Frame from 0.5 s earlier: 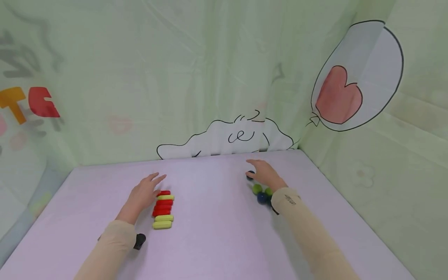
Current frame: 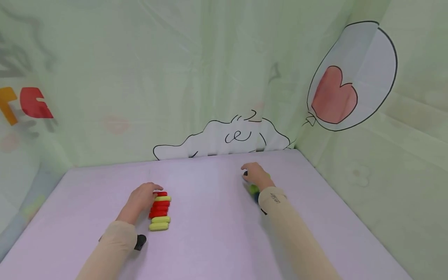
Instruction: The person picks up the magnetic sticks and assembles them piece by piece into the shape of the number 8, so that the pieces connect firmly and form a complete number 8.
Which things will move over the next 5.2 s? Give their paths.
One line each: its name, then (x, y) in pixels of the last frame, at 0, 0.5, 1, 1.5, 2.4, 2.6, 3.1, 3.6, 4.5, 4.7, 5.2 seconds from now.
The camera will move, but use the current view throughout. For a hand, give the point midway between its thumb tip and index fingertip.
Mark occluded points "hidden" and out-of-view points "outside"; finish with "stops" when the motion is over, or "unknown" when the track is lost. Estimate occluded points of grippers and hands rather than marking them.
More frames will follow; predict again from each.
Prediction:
red magnetic stick: (161, 194) (161, 194) (163, 192) (173, 189) (190, 189) (192, 189) (198, 188) (199, 189) hidden hidden (197, 199)
dark blue magnetic ball: (246, 175) (244, 178) (240, 178) (232, 182) (219, 186) (216, 186) (212, 188) (209, 188) (210, 188) (209, 187) (204, 187)
left hand: (170, 193) (169, 194) (172, 193) (181, 189) (197, 188) (200, 189) (205, 189) (207, 189) (219, 185) stops
right hand: (253, 173) (253, 176) (249, 178) (241, 182) (228, 185) (226, 186) (221, 187) stops

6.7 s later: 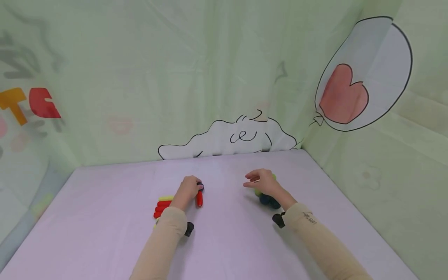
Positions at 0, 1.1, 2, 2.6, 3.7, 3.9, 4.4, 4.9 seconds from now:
red magnetic stick: (200, 199) (205, 197) (209, 191) (210, 188) stops
green magnetic ball: (258, 191) (258, 190) (247, 189) (238, 187) (222, 188) stops
right hand: (255, 181) (266, 186) (256, 184) (246, 183) (232, 184) stops

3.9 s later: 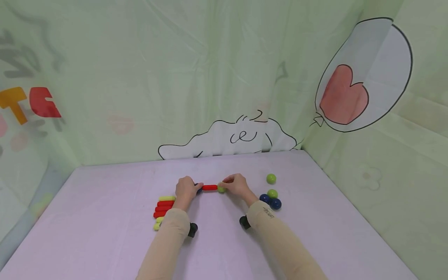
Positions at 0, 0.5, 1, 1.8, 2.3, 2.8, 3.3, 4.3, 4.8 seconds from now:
yellow magnetic stick: (167, 198) (167, 198) (167, 198) (167, 198) (167, 198) (169, 199) (170, 196) (177, 191) (182, 194)
left hand: (209, 187) (210, 187) (210, 187) (193, 185) (179, 196) (177, 198) (178, 196) (185, 191) (190, 196)

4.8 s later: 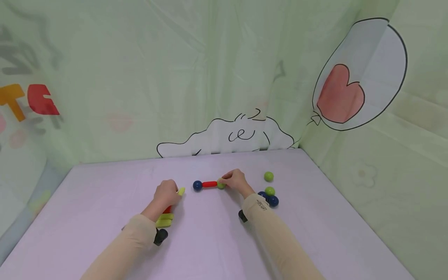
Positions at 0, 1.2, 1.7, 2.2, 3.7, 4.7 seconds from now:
yellow magnetic stick: (181, 192) (196, 197) stops
left hand: (189, 194) (206, 197) (207, 196) (207, 196) (206, 191) (199, 184)

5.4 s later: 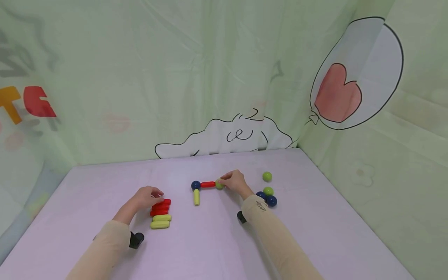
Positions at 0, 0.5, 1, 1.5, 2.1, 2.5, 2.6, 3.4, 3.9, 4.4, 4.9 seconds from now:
red magnetic stick: (164, 201) (164, 201) (163, 202) (165, 198) (173, 193) (182, 194) (185, 194) (204, 194) (212, 194) (217, 193) (221, 194)
left hand: (174, 197) (172, 201) (171, 201) (173, 197) (181, 194) (191, 194) (194, 194) (214, 196) (222, 195) (228, 193) (232, 195)

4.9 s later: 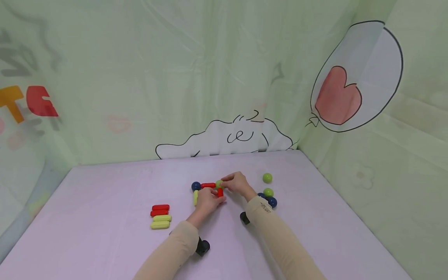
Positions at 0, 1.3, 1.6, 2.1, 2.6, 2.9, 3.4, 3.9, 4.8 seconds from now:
left hand: (232, 196) (208, 182) stops
right hand: (231, 182) (232, 182) (232, 182) (231, 182) (232, 181) (231, 181) (232, 179) (239, 178) (265, 172)

